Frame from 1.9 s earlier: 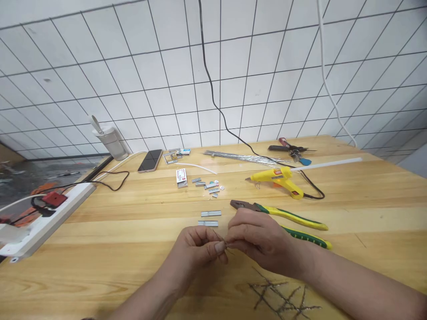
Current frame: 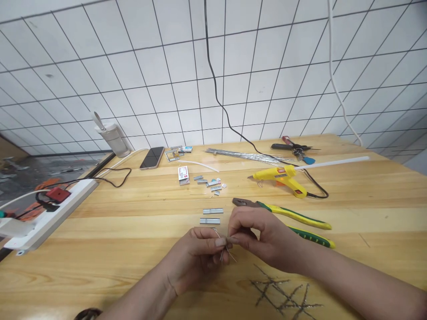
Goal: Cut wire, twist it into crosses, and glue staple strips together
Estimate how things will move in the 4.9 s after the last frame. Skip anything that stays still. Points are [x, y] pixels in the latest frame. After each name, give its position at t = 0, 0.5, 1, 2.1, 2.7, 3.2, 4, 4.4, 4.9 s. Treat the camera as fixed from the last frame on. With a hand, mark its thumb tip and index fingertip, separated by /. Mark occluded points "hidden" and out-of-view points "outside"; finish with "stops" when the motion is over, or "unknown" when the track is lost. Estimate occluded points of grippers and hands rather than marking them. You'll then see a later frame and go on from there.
small twisted wire cross: [227, 245] [226, 240] [227, 238] [227, 251] [227, 242] [223, 234] [226, 241] [223, 235] [222, 228]
left hand: [226, 241]/[225, 247] [226, 237]/[226, 246] [230, 237]/[223, 254] [229, 245]/[220, 262] [230, 236]/[221, 255] [224, 232]/[222, 246] [229, 239]/[221, 257] [220, 237]/[223, 250] [221, 229]/[220, 242]
right hand: [233, 237]/[237, 245] [235, 234]/[236, 243] [234, 234]/[240, 245] [247, 250]/[235, 262] [231, 239]/[234, 248] [227, 226]/[224, 225] [238, 239]/[232, 247] [231, 234]/[240, 247] [225, 225]/[233, 238]

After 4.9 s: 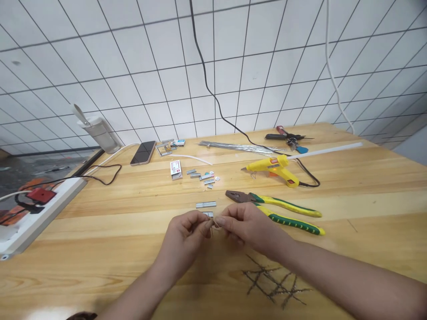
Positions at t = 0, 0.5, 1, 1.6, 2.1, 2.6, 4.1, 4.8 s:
small twisted wire cross: [214, 222] [212, 227] [213, 224] [212, 221] [213, 222] [219, 231] [219, 221] [216, 226]
left hand: [213, 223]/[212, 236] [214, 224]/[212, 236] [215, 221]/[209, 235] [213, 220]/[208, 235] [216, 220]/[212, 232] [221, 230]/[216, 246] [217, 222]/[214, 228] [217, 222]/[212, 232]
right hand: [217, 219]/[225, 231] [220, 234]/[211, 221] [221, 223]/[215, 222] [221, 220]/[217, 227] [214, 224]/[215, 220] [214, 226]/[219, 228] [217, 208]/[224, 220] [218, 216]/[224, 225]

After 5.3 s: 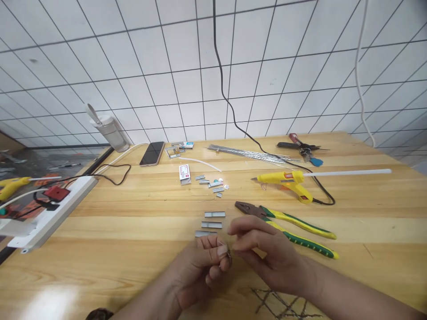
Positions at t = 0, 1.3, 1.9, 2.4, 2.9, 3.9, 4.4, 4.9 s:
small twisted wire cross: [229, 254] [231, 249] [226, 242] [233, 256] [232, 250] [228, 241] [228, 246] [227, 240]
left hand: [230, 247]/[222, 263] [235, 248]/[225, 259] [227, 237]/[218, 247] [234, 253]/[225, 261] [231, 251]/[225, 265] [230, 242]/[221, 247] [232, 247]/[223, 253] [220, 244]/[225, 241]
right hand: [242, 248]/[240, 257] [232, 245]/[242, 250] [243, 236]/[227, 228] [244, 253]/[236, 256] [240, 247]/[236, 255] [235, 232]/[229, 226] [233, 246]/[230, 249] [226, 238]/[235, 241]

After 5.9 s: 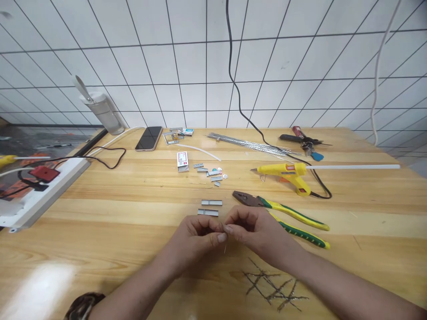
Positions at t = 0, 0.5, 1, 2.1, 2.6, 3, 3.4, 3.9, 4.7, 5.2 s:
left hand: [229, 237]/[223, 239] [228, 238]/[222, 243] [225, 234]/[222, 240] [224, 232]/[217, 239] [225, 233]/[218, 243] [224, 238]/[220, 245] [223, 233]/[218, 242] [224, 234]/[218, 245] [225, 233]/[219, 243] [224, 229]/[215, 238]
right hand: [225, 230]/[227, 234] [222, 230]/[227, 231] [226, 224]/[230, 228] [227, 228]/[227, 231] [225, 235]/[226, 234] [227, 236]/[226, 234] [230, 235]/[232, 231] [242, 242]/[232, 254] [232, 231]/[235, 240] [226, 218]/[229, 232]

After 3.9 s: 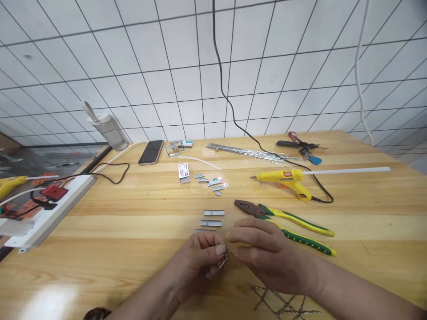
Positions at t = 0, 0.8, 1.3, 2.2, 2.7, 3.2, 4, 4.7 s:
small twisted wire cross: [226, 254] [228, 243] [225, 243] [228, 244] [227, 246] [220, 238] [207, 227] [233, 245]
left hand: [226, 245]/[222, 257] [228, 244]/[223, 254] [227, 240]/[219, 249] [226, 245]/[226, 248] [230, 244]/[223, 253] [222, 235]/[215, 244] [210, 224]/[205, 230] [235, 240]/[225, 244]
right hand: [245, 252]/[236, 265] [235, 241]/[239, 251] [228, 228]/[232, 242] [230, 238]/[237, 246] [229, 238]/[240, 252] [237, 220]/[236, 224] [299, 238]/[267, 207] [263, 258]/[246, 216]

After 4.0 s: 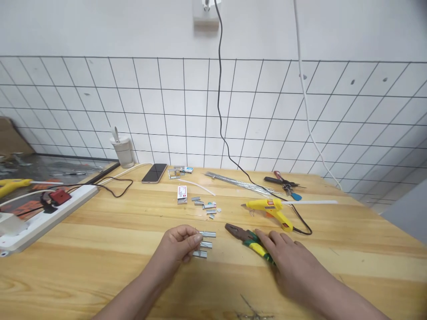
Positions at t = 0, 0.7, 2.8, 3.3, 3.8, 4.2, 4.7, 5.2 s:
small twisted wire cross: [202, 238] [223, 249] [196, 233] [195, 234] [194, 233] [198, 234] [202, 239] [204, 242]
yellow and green pliers: [262, 244] [253, 231] hidden hidden hidden [251, 245] stops
left hand: [205, 234]/[199, 243] [225, 242]/[216, 250] [196, 230]/[192, 239] [197, 231]/[191, 238] [197, 230]/[190, 239] [195, 232]/[194, 242] [195, 234]/[197, 245] [197, 238]/[199, 250]
right hand: [286, 268]/[257, 234] [246, 259]/[235, 230] unknown

